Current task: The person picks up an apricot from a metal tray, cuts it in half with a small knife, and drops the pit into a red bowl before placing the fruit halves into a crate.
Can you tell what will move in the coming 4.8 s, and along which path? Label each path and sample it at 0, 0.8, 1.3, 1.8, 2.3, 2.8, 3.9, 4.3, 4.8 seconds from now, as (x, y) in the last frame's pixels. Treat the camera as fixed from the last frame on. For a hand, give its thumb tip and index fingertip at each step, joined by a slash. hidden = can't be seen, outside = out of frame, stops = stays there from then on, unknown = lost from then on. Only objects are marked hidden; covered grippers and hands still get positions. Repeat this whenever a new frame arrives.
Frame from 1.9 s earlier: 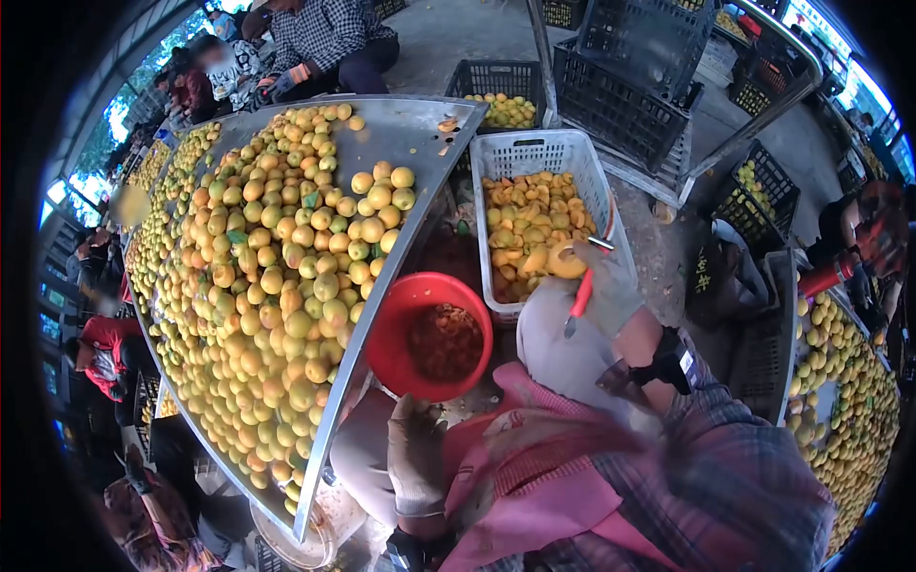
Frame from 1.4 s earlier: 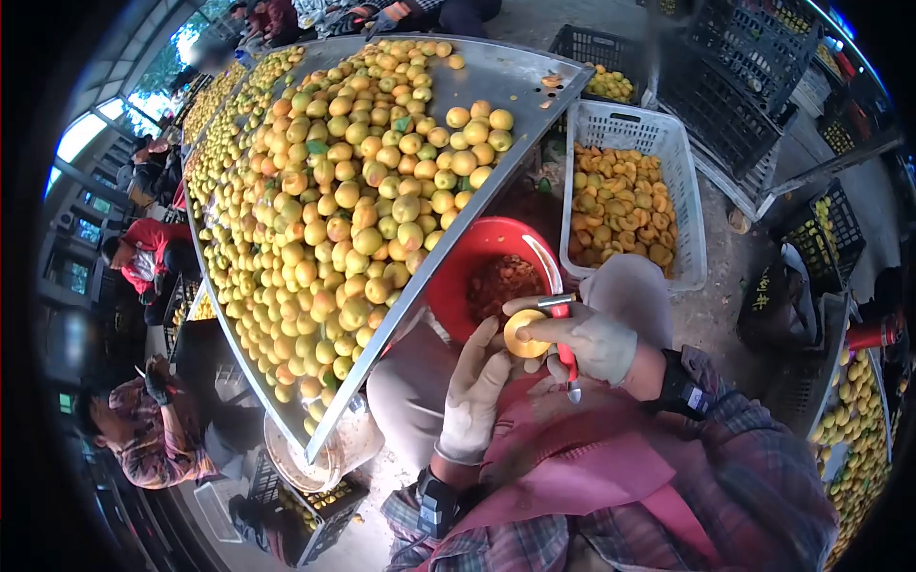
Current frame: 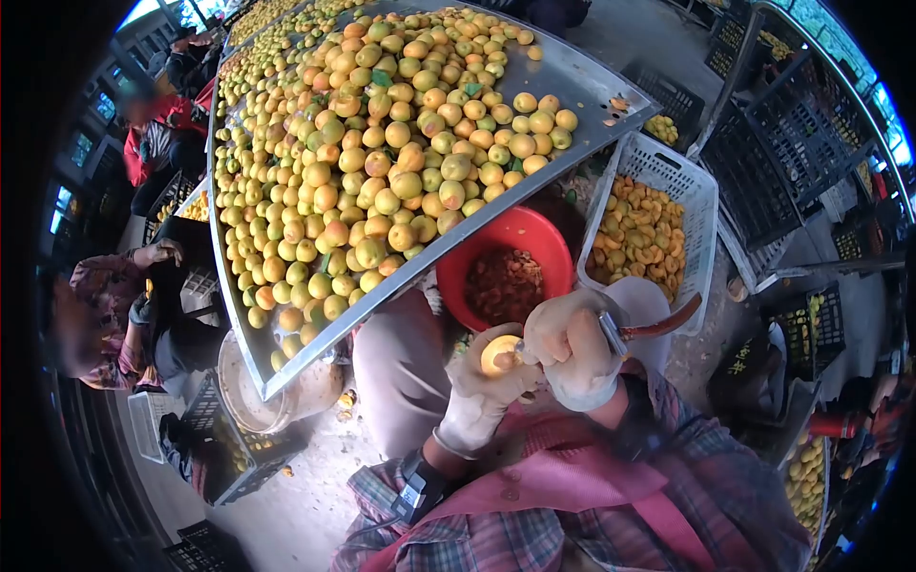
red-handled pitting knife: (608, 335) (602, 343) (577, 356) (588, 293) (536, 340) (564, 352) (588, 320) (591, 332) (570, 388)
orange apricot half: (502, 356) (503, 368) (507, 381) (528, 383) (525, 402) (527, 412) (536, 429) (536, 429) (520, 435)
left hand: (532, 368)/(522, 339) (539, 377)/(522, 348) (537, 392)/(532, 359) (504, 356)/(538, 354) (509, 380)/(532, 380) (534, 414)/(545, 395) (545, 416)/(562, 412) (545, 418)/(560, 412) (534, 414)/(540, 397)
right hand: (566, 311)/(562, 349) (547, 361)/(541, 354) (518, 367)/(526, 362) (546, 295)/(554, 324) (486, 358)/(489, 356) (490, 388)/(503, 379) (576, 302)/(577, 359) (560, 335)/(552, 371) (522, 403)/(520, 398)

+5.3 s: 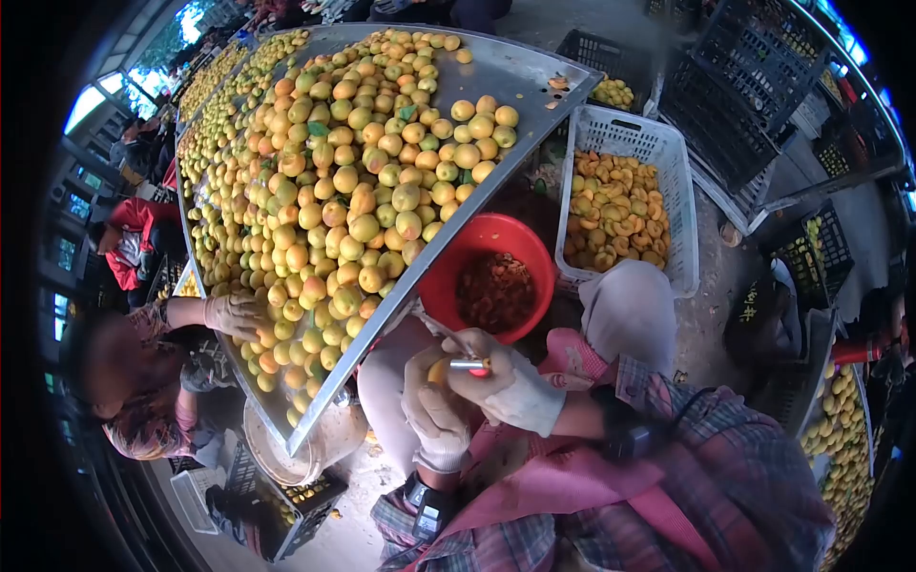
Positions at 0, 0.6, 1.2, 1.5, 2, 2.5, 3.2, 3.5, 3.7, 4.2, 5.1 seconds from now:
red-handled pitting knife: (472, 363) (489, 302) (615, 218) (656, 190) (465, 148) (452, 158) (474, 311) (482, 313) (476, 333) (476, 364) (495, 370)
orange apricot half: (438, 373) (439, 357) (584, 232) hidden hidden hidden hidden hidden hidden hidden hidden
greenish-yellow apricot: hidden hidden hidden hidden hidden (441, 167) (435, 341) (443, 351) (427, 357) (424, 362) (429, 375)
left hand: (430, 387)/(444, 351) (412, 347)/(446, 342) (445, 337)/(461, 318) (446, 336)/(472, 327) (429, 337)/(451, 327) (425, 333)/(442, 319) (451, 365)/(436, 312) (442, 375)/(427, 326) (401, 376)/(428, 327) (396, 386)/(428, 331) (417, 397)/(436, 342)
right hand: (460, 383)/(446, 369) (464, 313)/(467, 291) (596, 228)/(592, 225) (640, 191)/(635, 188) (463, 156)/(468, 133) (441, 178)/(440, 132) (460, 325)/(436, 295) (477, 314)/(448, 302) (472, 337)/(444, 325) (474, 378)/(452, 332) (493, 383)/(468, 342)

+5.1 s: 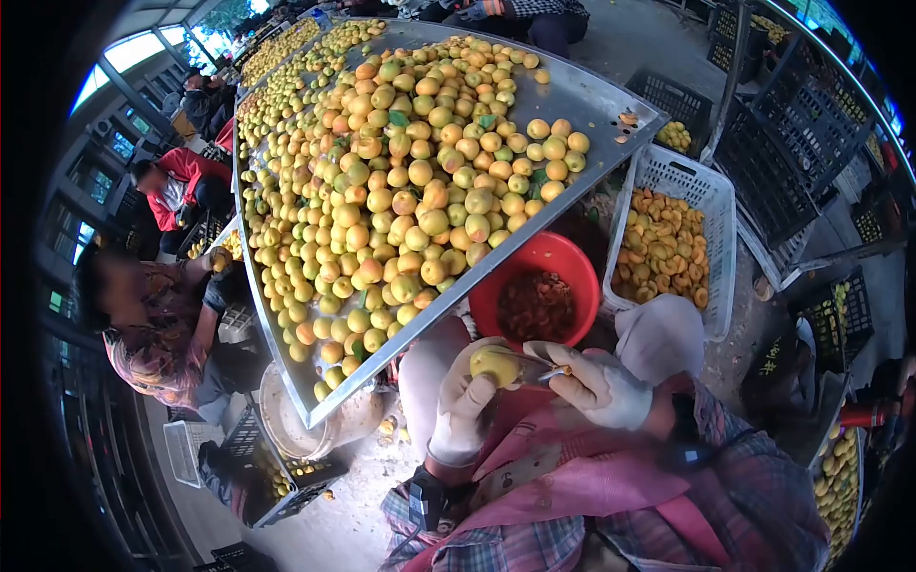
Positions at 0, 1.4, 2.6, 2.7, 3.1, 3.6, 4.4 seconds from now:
red-handled pitting knife: (555, 372) (592, 272) (591, 291) (578, 307) (541, 329) (528, 341) (518, 375)
greenish-yellow apricot: (494, 368) (382, 310) hidden hidden hidden hidden hidden
yellow-orange apricot: hidden hidden (397, 257) (407, 275) (449, 328) (494, 368) (472, 386)
left hand: (484, 385)/(500, 340) (395, 309)/(378, 300) (381, 258)/(394, 244) (388, 279)/(403, 258) (462, 358)/(439, 305) (517, 403)/(495, 341) (484, 411)/(468, 363)
right hand: (552, 384)/(534, 343) (582, 260)/(570, 257) (584, 289)/(570, 283) (573, 306)/(558, 300) (532, 328)/(514, 314) (509, 365)/(495, 333) (511, 382)/(493, 356)

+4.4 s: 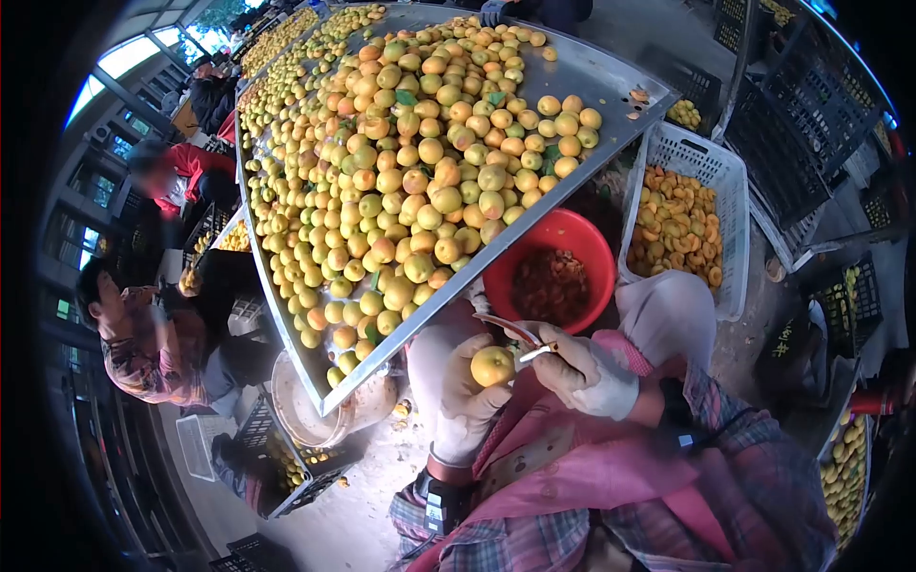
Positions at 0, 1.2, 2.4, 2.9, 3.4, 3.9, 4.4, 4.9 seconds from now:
yellow-orange apricot: (492, 366) (513, 365) (509, 348) stops
left hand: (506, 392)/(488, 343) (528, 382)/(512, 344) (509, 368)/(518, 332) (522, 365)/(516, 326) (515, 360)/(525, 330) (526, 355)/(515, 326) (539, 355)/(510, 326) (538, 354)/(498, 324)
right hand: (534, 361)/(515, 334) (535, 347)/(520, 367) (541, 380)/(532, 322) (540, 376)/(530, 314) (539, 372)/(531, 312) (536, 369)/(528, 311) stops

